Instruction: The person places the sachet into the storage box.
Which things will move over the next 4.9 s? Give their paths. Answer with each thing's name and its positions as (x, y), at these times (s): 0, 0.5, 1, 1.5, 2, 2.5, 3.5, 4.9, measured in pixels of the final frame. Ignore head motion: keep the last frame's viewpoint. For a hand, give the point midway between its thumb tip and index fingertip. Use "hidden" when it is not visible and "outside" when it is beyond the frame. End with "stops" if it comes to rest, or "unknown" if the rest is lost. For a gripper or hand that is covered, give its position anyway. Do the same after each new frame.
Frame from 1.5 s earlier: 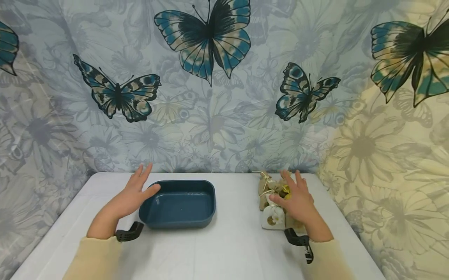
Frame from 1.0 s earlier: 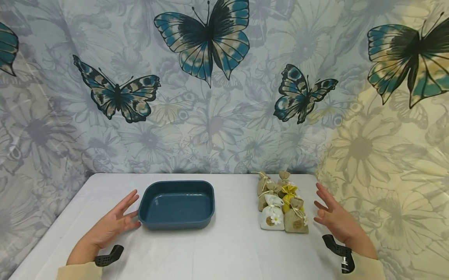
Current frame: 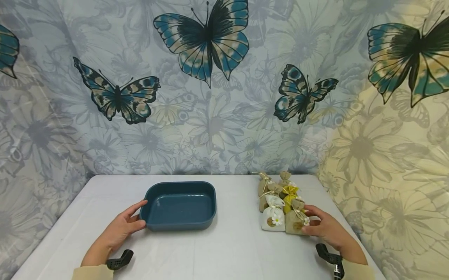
beige burlap sachet with white flower: (296, 220) (295, 221) (301, 219) (310, 208) (281, 182) (225, 176) (179, 196) (164, 196)
right hand: (308, 218) (304, 221) (309, 220) (320, 210) (291, 184) (235, 176) (187, 197) (174, 192)

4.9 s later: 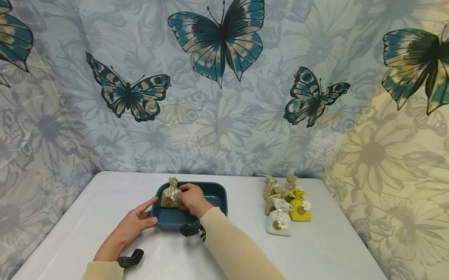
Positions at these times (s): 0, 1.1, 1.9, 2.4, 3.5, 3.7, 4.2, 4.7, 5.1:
right hand: (181, 192) (247, 174) (304, 206) (296, 215) (288, 221) (285, 222) (282, 223) stops

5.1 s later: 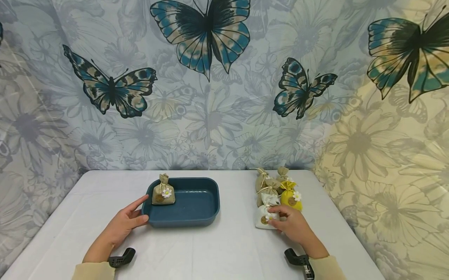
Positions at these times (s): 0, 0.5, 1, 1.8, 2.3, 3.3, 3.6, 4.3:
white sachet with flower: (267, 215) (270, 210) (274, 201) (267, 201) (253, 184) (190, 186) (186, 189) (184, 191)
right hand: (274, 218) (279, 212) (286, 203) (277, 203) (263, 188) (199, 186) (195, 190) (193, 193)

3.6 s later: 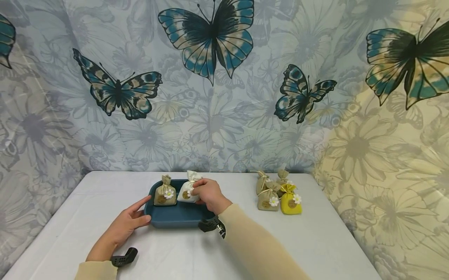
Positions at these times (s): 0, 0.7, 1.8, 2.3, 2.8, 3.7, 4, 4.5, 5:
right hand: (197, 191) (195, 194) (194, 191) (211, 190) (251, 194) (303, 198) (300, 198) (298, 206) (300, 211)

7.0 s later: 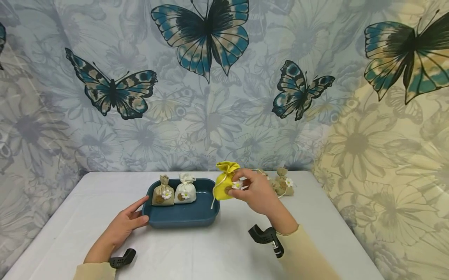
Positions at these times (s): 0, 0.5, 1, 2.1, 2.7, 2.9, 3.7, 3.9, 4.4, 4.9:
yellow sachet with white flower: (226, 184) (191, 195) (197, 194) (202, 193) stops
right hand: (237, 189) (200, 196) (204, 194) (210, 192) (213, 193) (213, 194) (225, 185) (237, 190) (279, 195) (285, 195)

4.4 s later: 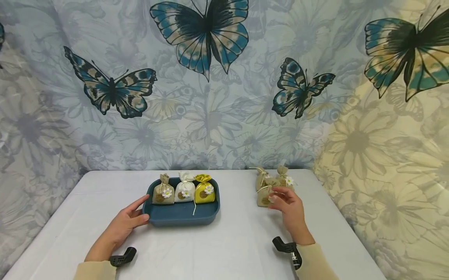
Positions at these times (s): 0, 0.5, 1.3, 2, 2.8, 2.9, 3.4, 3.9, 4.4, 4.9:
beige burlap sachet with white flower: (266, 196) (266, 196) (265, 199) (264, 199) (255, 192) (252, 192) (223, 200) (180, 203) (170, 202) (163, 203)
right hand: (279, 194) (285, 193) (272, 204) (272, 203) (265, 198) (262, 199) (233, 205) (191, 204) (177, 206) (171, 206)

